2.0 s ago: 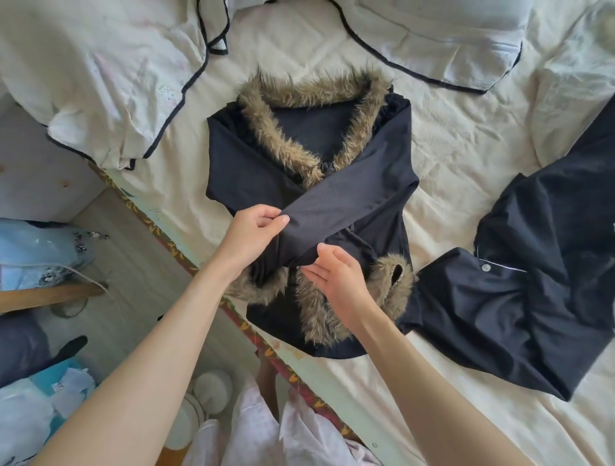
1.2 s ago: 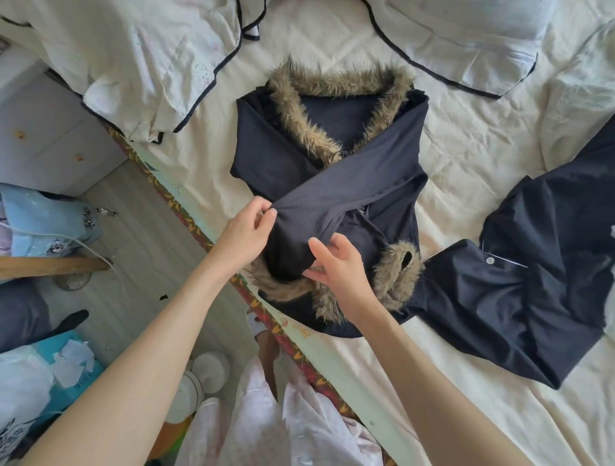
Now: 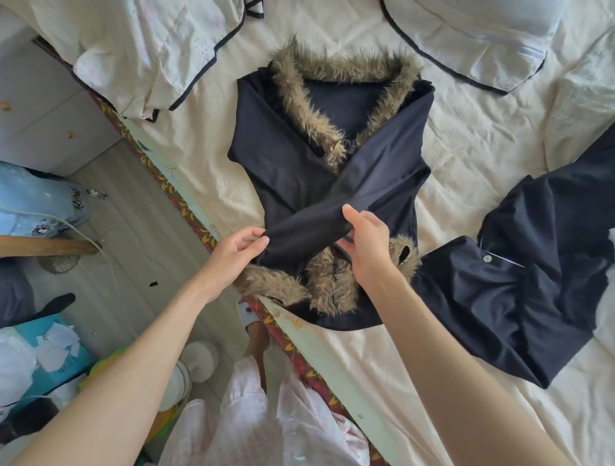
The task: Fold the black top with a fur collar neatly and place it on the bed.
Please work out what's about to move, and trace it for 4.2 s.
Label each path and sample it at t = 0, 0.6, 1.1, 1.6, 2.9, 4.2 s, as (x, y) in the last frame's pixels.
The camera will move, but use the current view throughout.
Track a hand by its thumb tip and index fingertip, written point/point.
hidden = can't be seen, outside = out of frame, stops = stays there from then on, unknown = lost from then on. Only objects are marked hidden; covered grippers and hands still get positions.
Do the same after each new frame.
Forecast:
black top with fur collar: (334, 190) (337, 190) (338, 191) (337, 191) (338, 232) (349, 192)
left hand: (267, 236)/(272, 236) (273, 246)/(280, 239) (270, 269)/(263, 257) (274, 284)/(269, 278) (248, 203)/(245, 205) (296, 143)/(285, 104)
right hand: (343, 210)/(348, 224) (356, 224)/(358, 222) (406, 246)/(404, 244) (385, 255)/(395, 269) (429, 258)/(436, 255) (412, 179)/(433, 158)

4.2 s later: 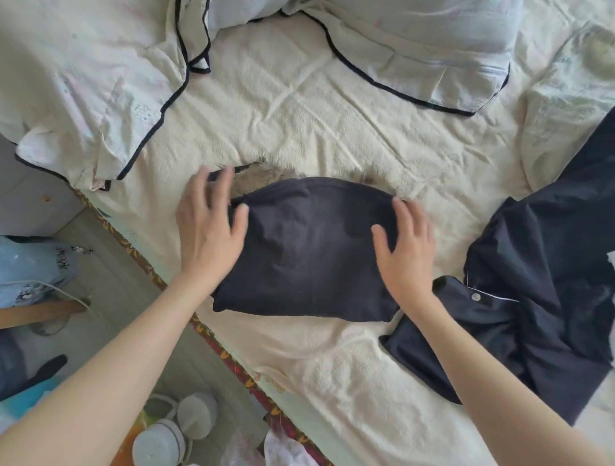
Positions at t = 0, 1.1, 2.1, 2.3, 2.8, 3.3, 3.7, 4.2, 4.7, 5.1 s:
black top with fur collar: (309, 248) (308, 244) (324, 311) (358, 415) outside outside outside outside outside outside
left hand: (244, 204)/(227, 166) (236, 229)/(218, 220) (194, 293)/(190, 254) (225, 385)/(230, 333) outside unknown
right hand: (376, 225)/(398, 199) (382, 234)/(387, 236) (467, 345)/(472, 311) outside unknown

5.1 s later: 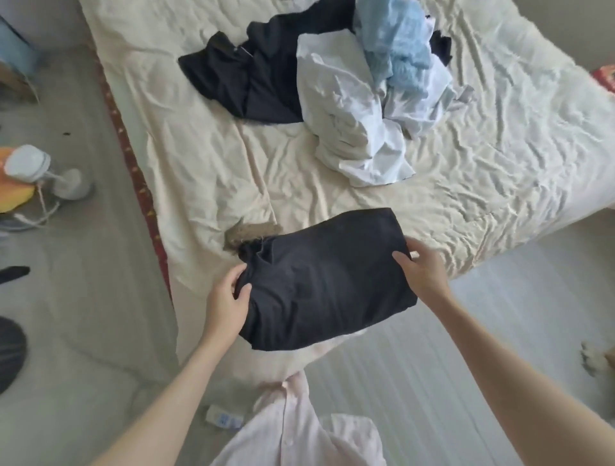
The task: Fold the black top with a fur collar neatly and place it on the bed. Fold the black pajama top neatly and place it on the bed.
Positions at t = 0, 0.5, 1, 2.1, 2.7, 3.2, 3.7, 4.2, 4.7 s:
black top with fur collar: (325, 279) (321, 251) (321, 248) (310, 211) stops
black pajama top with white piping: (261, 69) (261, 69) (261, 69) (261, 69) (261, 69) (261, 69) (261, 69) (261, 69) (280, 71)
left hand: (246, 284)/(244, 263) (276, 266)/(247, 254) (271, 271)/(246, 245) outside outside outside outside (153, 19)/(172, 11) (174, 39)/(190, 37)
right hand: (396, 253)/(389, 240) (371, 238)/(380, 227) (377, 235)/(381, 216) outside outside outside outside (202, 36)/(225, 39) (227, 49)/(225, 59)

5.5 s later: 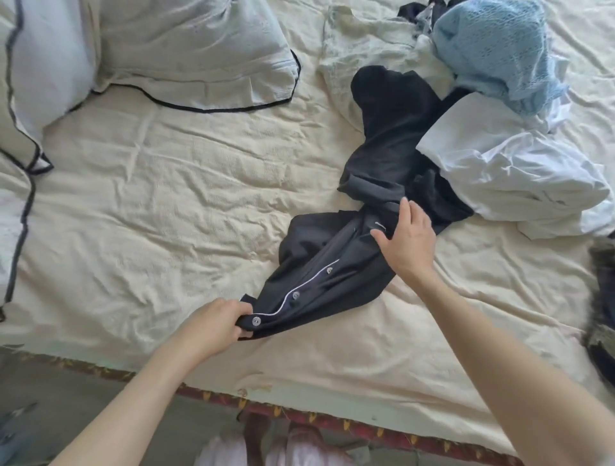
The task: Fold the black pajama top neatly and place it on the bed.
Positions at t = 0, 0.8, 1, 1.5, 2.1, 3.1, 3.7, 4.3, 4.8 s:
black pajama top with white piping: (370, 211) (367, 232) (355, 227) (194, 133) hidden hidden hidden hidden hidden
left hand: (243, 322)/(243, 328) (284, 286)/(286, 293) (233, 251)/(234, 263) unknown
right hand: (376, 227)/(408, 197) (370, 287)/(363, 291) (365, 239)/(360, 248) unknown

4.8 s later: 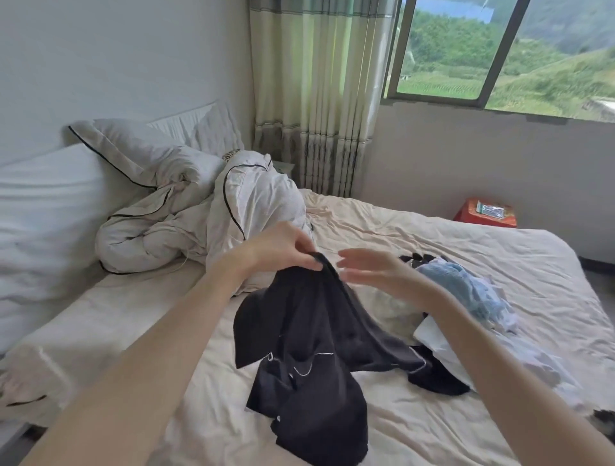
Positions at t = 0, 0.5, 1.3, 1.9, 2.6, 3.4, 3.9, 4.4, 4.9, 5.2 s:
black pajama top with white piping: (317, 356) (329, 347) (335, 378) (351, 361) (307, 347) (251, 336) (251, 330) (257, 304) (253, 307) (234, 307)
left hand: (321, 266)/(309, 270) (292, 305)/(281, 311) (317, 254)/(317, 256) (311, 304)/(309, 303) (222, 302)/(216, 314) (109, 245)/(129, 256) (163, 269)/(160, 268) (144, 192)/(162, 196) (142, 201)/(159, 215) (109, 185)/(127, 191)
right hand: (339, 277)/(334, 265) (359, 221)/(356, 225) (336, 282)/(329, 280) (362, 229)/(359, 233) (322, 219)/(319, 235) (299, 202)/(287, 200) (304, 195)/(307, 200) (316, 168)/(315, 181) (311, 163)/(322, 177) (303, 183)/(281, 170)

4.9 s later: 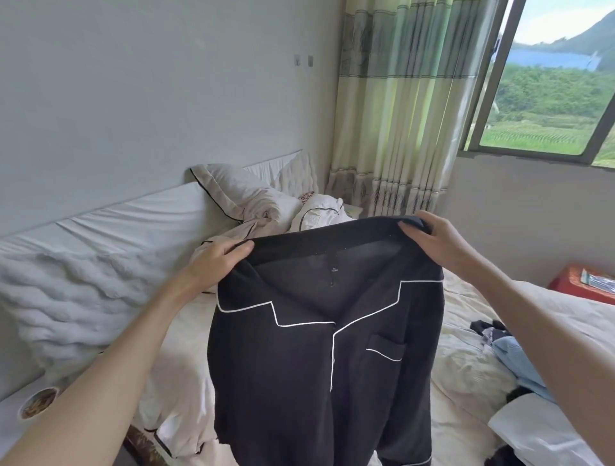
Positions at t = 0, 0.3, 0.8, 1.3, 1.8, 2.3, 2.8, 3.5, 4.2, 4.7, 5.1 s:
black pajama top with white piping: (329, 351) (314, 348) (320, 341) (314, 341) (314, 341) (302, 384) outside outside (297, 429) (308, 427) (307, 432)
left hand: (252, 242)/(262, 254) (231, 227)/(243, 232) (244, 283)/(263, 263) (247, 256)/(252, 246) (241, 237)/(237, 227) (224, 273)/(216, 260) (187, 424)/(176, 405) (150, 454)/(134, 449) (241, 340)/(237, 337) (264, 352)/(262, 351) (266, 357)/(260, 352)
right hand: (397, 222)/(406, 235) (392, 242)/(370, 227) (392, 220)/(392, 231) (398, 220)/(402, 229) (403, 218)/(408, 226) (410, 270)/(432, 287) (488, 416)/(510, 442) (548, 403)/(550, 388) (341, 328)/(346, 328) (336, 348)/(339, 350) (336, 356)/(341, 354)

